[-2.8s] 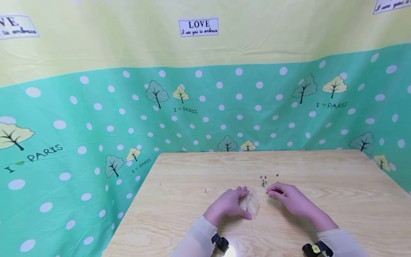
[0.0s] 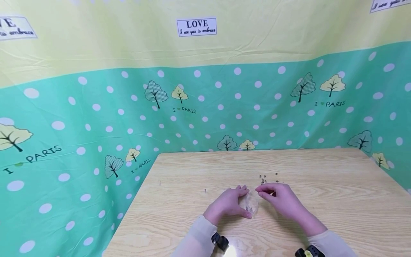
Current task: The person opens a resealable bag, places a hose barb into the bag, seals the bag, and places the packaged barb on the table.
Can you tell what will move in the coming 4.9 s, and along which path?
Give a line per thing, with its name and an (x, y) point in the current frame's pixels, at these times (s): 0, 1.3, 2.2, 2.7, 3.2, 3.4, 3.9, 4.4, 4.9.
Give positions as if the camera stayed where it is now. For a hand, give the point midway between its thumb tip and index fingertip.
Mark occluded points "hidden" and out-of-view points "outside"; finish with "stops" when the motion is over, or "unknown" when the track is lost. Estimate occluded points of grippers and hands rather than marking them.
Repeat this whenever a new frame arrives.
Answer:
small metal hose barb: (277, 181) (277, 181) (278, 181) (278, 182) (278, 183) (278, 183) (282, 187) (282, 189) (277, 188)
right hand: (257, 193) (283, 191) (277, 183) (277, 184) (277, 184) (278, 185) (281, 187) (282, 191) (277, 192)

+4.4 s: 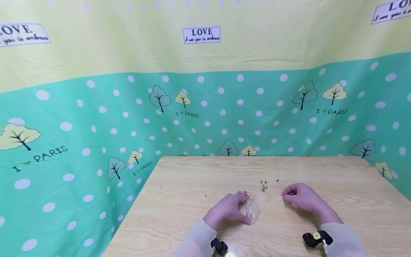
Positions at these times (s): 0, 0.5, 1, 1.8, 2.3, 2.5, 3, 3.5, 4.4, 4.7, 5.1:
small metal hose barb: (283, 196) (277, 195) (271, 196) (260, 202) (259, 202) (259, 203) (258, 202) (256, 203) hidden hidden hidden
right hand: (283, 198) (278, 199) (271, 199) (261, 206) (259, 207) (259, 207) (259, 206) (257, 207) (256, 206) (263, 204) (273, 206)

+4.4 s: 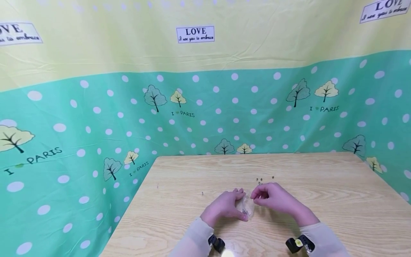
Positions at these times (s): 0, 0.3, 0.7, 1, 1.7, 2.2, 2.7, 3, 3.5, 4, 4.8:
right hand: (252, 202) (258, 200) (269, 202) (272, 195) (273, 178) (273, 180) (273, 181) (274, 182) (275, 180) (276, 179) (277, 185)

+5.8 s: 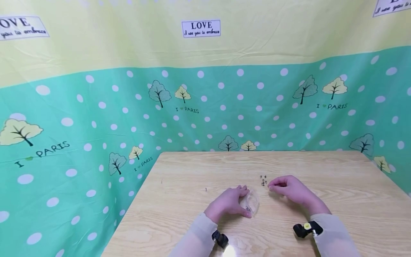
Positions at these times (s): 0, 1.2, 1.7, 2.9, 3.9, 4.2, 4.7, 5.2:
small metal hose barb: (268, 187) (255, 194) (253, 195) hidden hidden hidden hidden hidden
right hand: (267, 190) (254, 197) (253, 197) (259, 193) (269, 187) (268, 186) (266, 184) (265, 184)

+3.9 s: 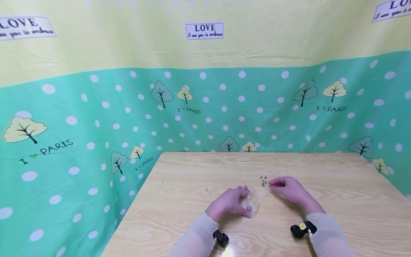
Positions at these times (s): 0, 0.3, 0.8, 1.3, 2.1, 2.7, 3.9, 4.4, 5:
small metal hose barb: (266, 183) (266, 183) (267, 182) (266, 183) (266, 185) (266, 186) (269, 190) (262, 190) (254, 195)
right hand: (269, 188) (268, 187) (266, 185) (265, 185) (266, 187) (265, 189) (269, 194) (260, 194) (254, 198)

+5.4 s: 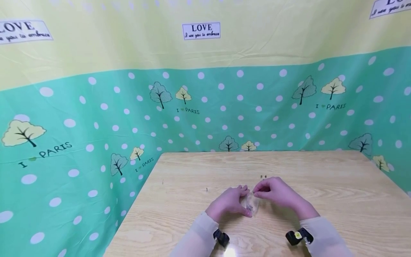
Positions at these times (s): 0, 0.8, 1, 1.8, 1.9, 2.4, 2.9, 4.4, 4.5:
small metal hose barb: (263, 184) (263, 184) (263, 184) (263, 184) (263, 184) (263, 187) (263, 189) (265, 194) (264, 195)
right hand: (253, 197) (254, 194) (256, 192) (264, 187) (263, 187) (263, 189) (262, 192) (264, 195) (265, 195)

